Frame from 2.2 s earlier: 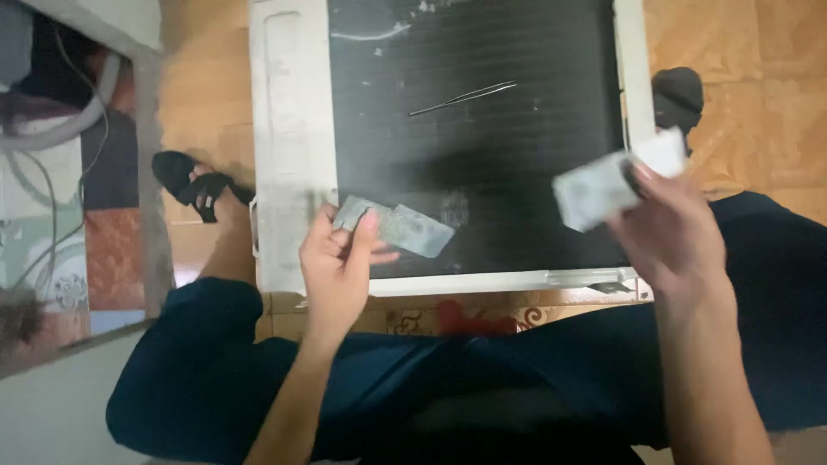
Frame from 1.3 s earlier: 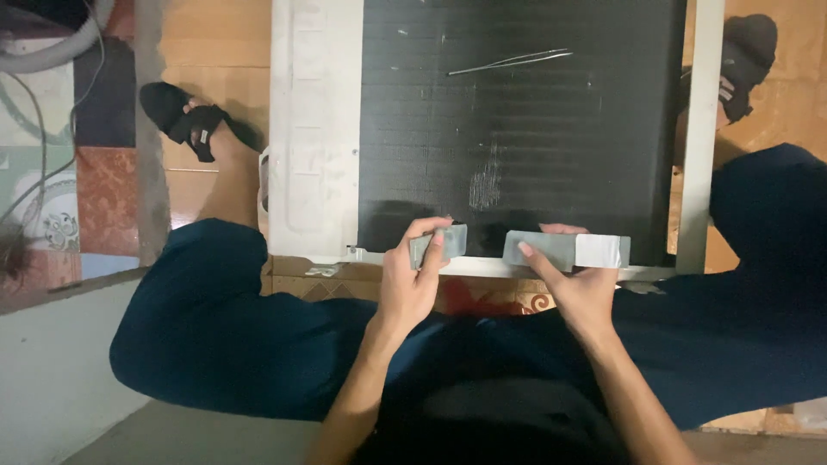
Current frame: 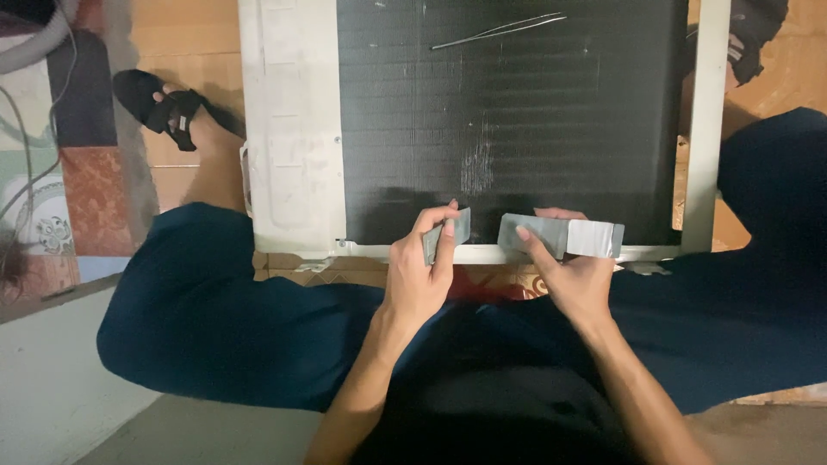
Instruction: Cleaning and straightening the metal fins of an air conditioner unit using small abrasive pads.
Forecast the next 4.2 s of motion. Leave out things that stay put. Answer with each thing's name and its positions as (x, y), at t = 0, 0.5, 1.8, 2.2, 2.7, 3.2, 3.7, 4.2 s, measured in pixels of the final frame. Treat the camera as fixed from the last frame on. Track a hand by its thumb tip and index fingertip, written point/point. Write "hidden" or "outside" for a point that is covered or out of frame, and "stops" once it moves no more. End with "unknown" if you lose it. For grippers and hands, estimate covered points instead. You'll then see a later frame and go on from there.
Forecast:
grey flat pad with white taped end: (561, 236) (559, 234) (540, 221) stops
left hand: (450, 224)/(461, 216) (452, 225)/(464, 212) (447, 214)/(453, 197) (453, 216)/(460, 201) (456, 218)/(464, 203) (456, 215)/(465, 202) (461, 222)/(469, 205) (450, 220)/(459, 198)
right hand: (518, 236)/(539, 219) (518, 236)/(538, 218) (501, 216)/(517, 204) stops

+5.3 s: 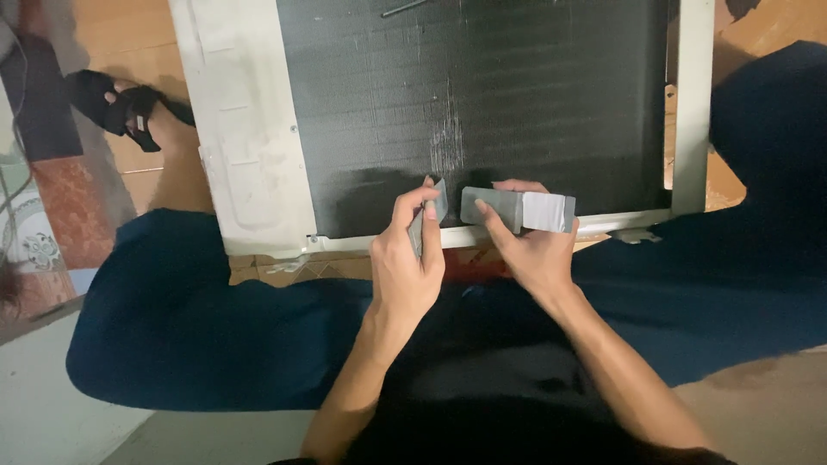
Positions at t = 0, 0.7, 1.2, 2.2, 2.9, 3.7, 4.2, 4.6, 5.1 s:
grey flat abrasive pad: (426, 217) (430, 217) (437, 228) (444, 222) (444, 221) (442, 224) (418, 233) (418, 220) (420, 224)
grey flat pad with white taped end: (518, 209) (518, 213) (518, 208) (499, 212) (522, 199) (528, 198) (543, 197) (540, 199) (536, 200)
left hand: (431, 208)/(436, 191) (433, 210)/(441, 194) (442, 214)/(453, 197) (445, 217)/(451, 197) (444, 215)/(450, 194) (446, 217)/(450, 194) (430, 218)/(434, 194) (429, 206)/(437, 185) (434, 207)/(436, 186)
right hand: (481, 208)/(495, 190) (482, 210)/(497, 196) (481, 206)/(497, 190) (474, 211)/(482, 193) (491, 200)/(498, 184) (494, 195)/(502, 179) (504, 194)/(514, 177) (498, 199)/(509, 180) (493, 200)/(506, 181)

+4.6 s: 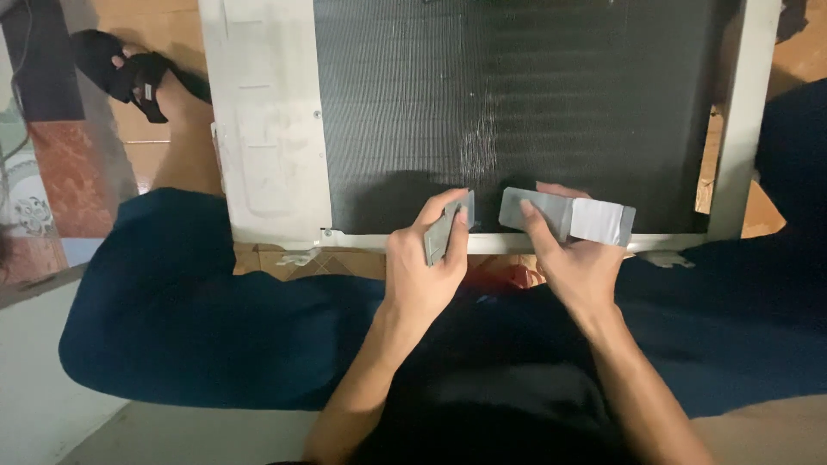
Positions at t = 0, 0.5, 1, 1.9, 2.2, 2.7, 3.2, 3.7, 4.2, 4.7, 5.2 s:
grey flat abrasive pad: (447, 227) (449, 231) (455, 232) (450, 229) (452, 229) (457, 232) (471, 236) (455, 234) stops
left hand: (460, 214)/(469, 194) (465, 216)/(468, 195) (468, 218)/(473, 196) (465, 214)/(470, 193) (467, 215)/(472, 193) (468, 217)/(475, 196) (476, 222)/(479, 206) (468, 219)/(472, 200) stops

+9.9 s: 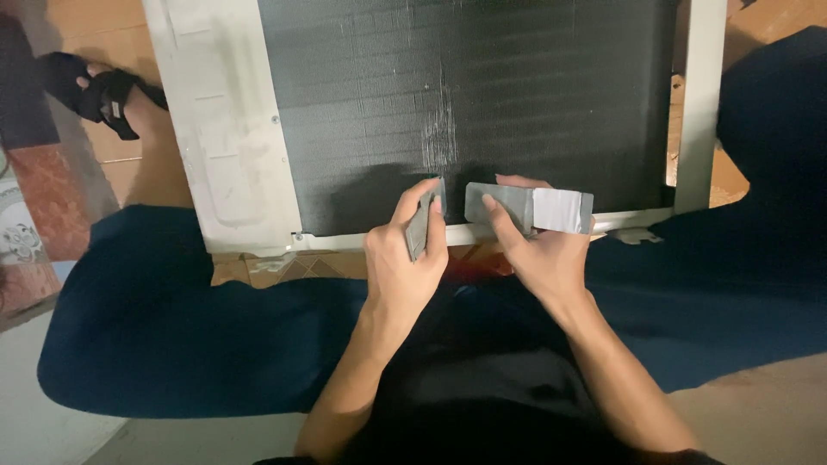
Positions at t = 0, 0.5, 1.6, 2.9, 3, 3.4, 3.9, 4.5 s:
grey flat abrasive pad: (423, 221) (435, 226) (355, 210) (372, 204) (375, 204) (363, 225) (393, 217) (453, 228)
grey flat pad with white taped end: (529, 208) (527, 208) (520, 209) (517, 214) (522, 216) (613, 232) (609, 212) (535, 210)
left hand: (433, 204)/(439, 184) (439, 209)/(443, 187) (371, 198)/(356, 164) (393, 189)/(379, 159) (394, 189)/(381, 157) (385, 203)/(369, 168) (406, 205)/(426, 167) (492, 250)/(447, 194)
right hand: (486, 207)/(500, 188) (484, 207)/(498, 186) (476, 211)/(491, 194) (479, 211)/(491, 194) (481, 213)/(495, 196) (560, 222)/(576, 208) (567, 232)/(638, 174) (479, 287)/(514, 230)

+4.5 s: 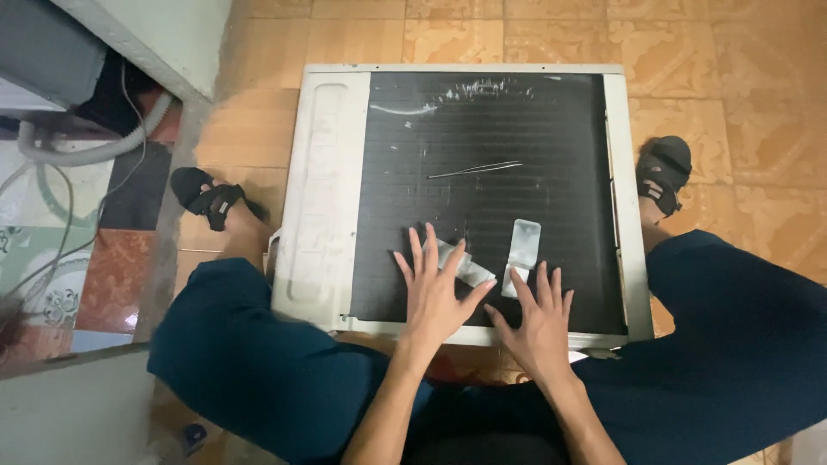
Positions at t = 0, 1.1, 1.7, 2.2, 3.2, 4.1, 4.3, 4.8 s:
grey flat abrasive pad: (463, 265) (463, 265) (463, 265) (403, 230) (396, 231) (465, 183) (475, 178) (504, 161)
grey flat pad with white taped end: (521, 257) (521, 257) (521, 257) (521, 257) (568, 248) (613, 287) (618, 294) (726, 151)
left hand: (495, 284)/(464, 245) (512, 288)/(463, 228) (496, 284)/(469, 239) (405, 220)/(407, 227) (392, 233)/(378, 206) (490, 176)/(468, 153) (501, 171)/(482, 153) (534, 170)/(520, 140)
right hand: (486, 311)/(510, 270) (500, 305)/(532, 267) (501, 287)/(534, 263) (504, 285)/(533, 260) (612, 249)/(609, 249) (598, 317)/(643, 265) (619, 316)/(643, 274) (738, 183)/(730, 184)

